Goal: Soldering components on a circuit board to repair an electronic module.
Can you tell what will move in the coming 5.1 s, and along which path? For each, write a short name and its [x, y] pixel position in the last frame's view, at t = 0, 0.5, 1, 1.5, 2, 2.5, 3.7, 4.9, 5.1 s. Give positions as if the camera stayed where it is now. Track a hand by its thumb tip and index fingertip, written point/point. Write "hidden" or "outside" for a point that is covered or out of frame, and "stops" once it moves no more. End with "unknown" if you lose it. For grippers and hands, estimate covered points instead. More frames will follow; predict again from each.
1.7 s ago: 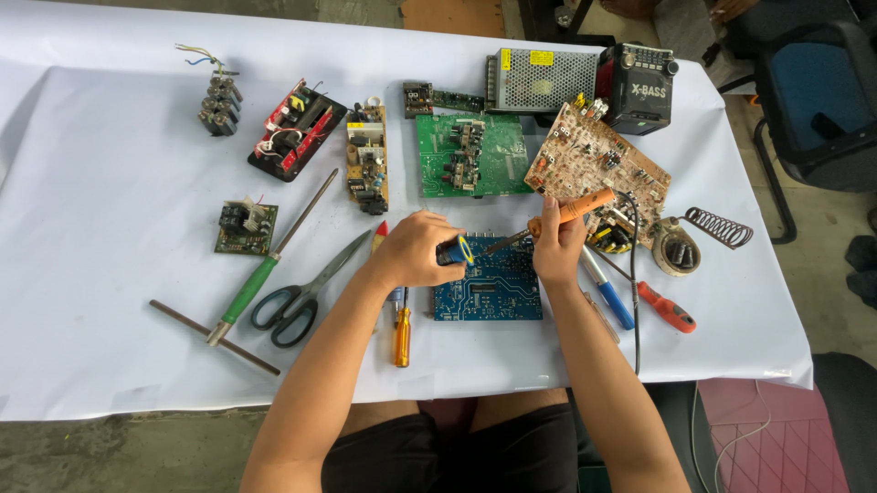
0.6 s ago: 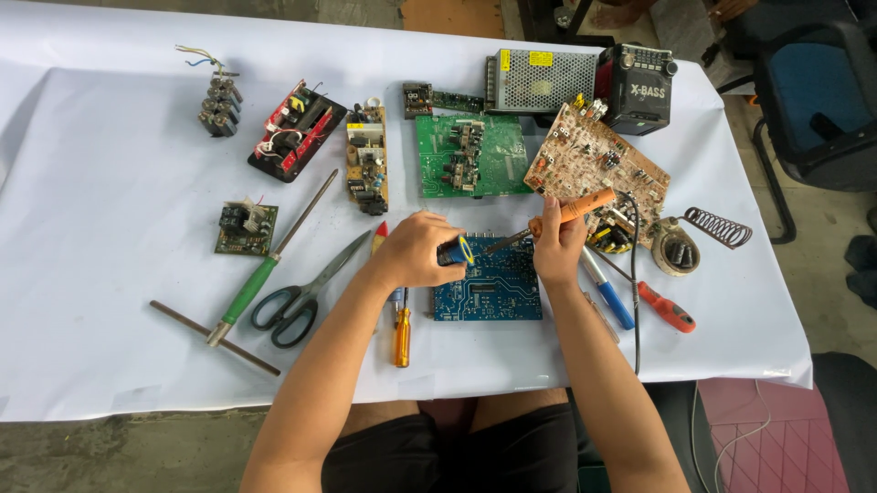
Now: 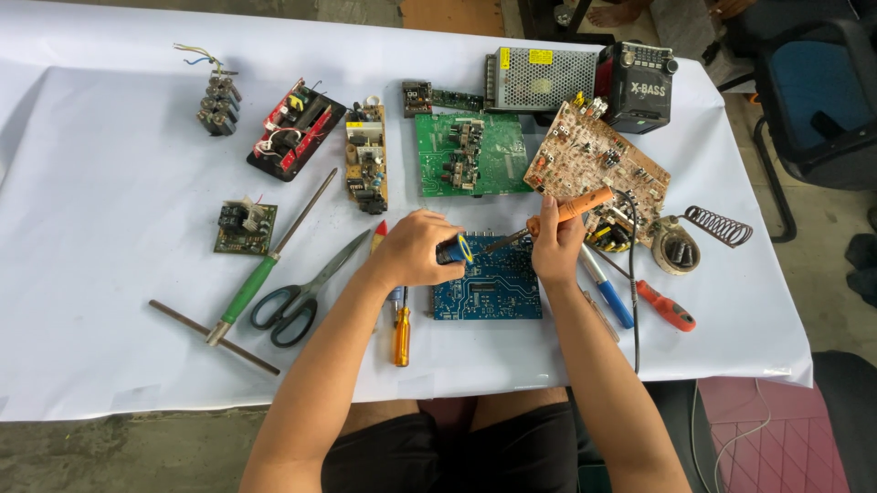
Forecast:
left hand: [470, 266]/[454, 254] [468, 266]/[455, 250] [469, 265]/[457, 248] [469, 265]/[456, 249] [470, 265]/[458, 248] [468, 266]/[456, 250] [473, 267]/[455, 258] [471, 261]/[436, 259] [464, 259]/[432, 256]

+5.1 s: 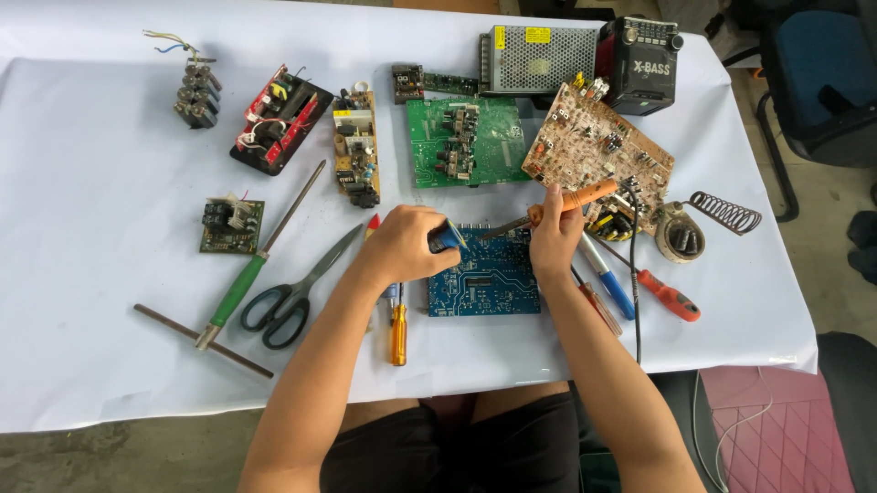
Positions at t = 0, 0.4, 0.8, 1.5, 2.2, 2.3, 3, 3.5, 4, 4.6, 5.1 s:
left hand: [461, 253]/[427, 252] [460, 244]/[429, 246] [460, 241]/[428, 243] [470, 260]/[460, 238] [465, 261]/[446, 254] [465, 263]/[442, 256] [468, 259]/[433, 257] stops
right hand: [556, 188]/[546, 202] [569, 186]/[554, 200] [567, 185]/[550, 198] [578, 193]/[553, 203] [568, 191]/[546, 206] [569, 192]/[547, 205] [567, 190]/[550, 207] [560, 190]/[544, 208] stops

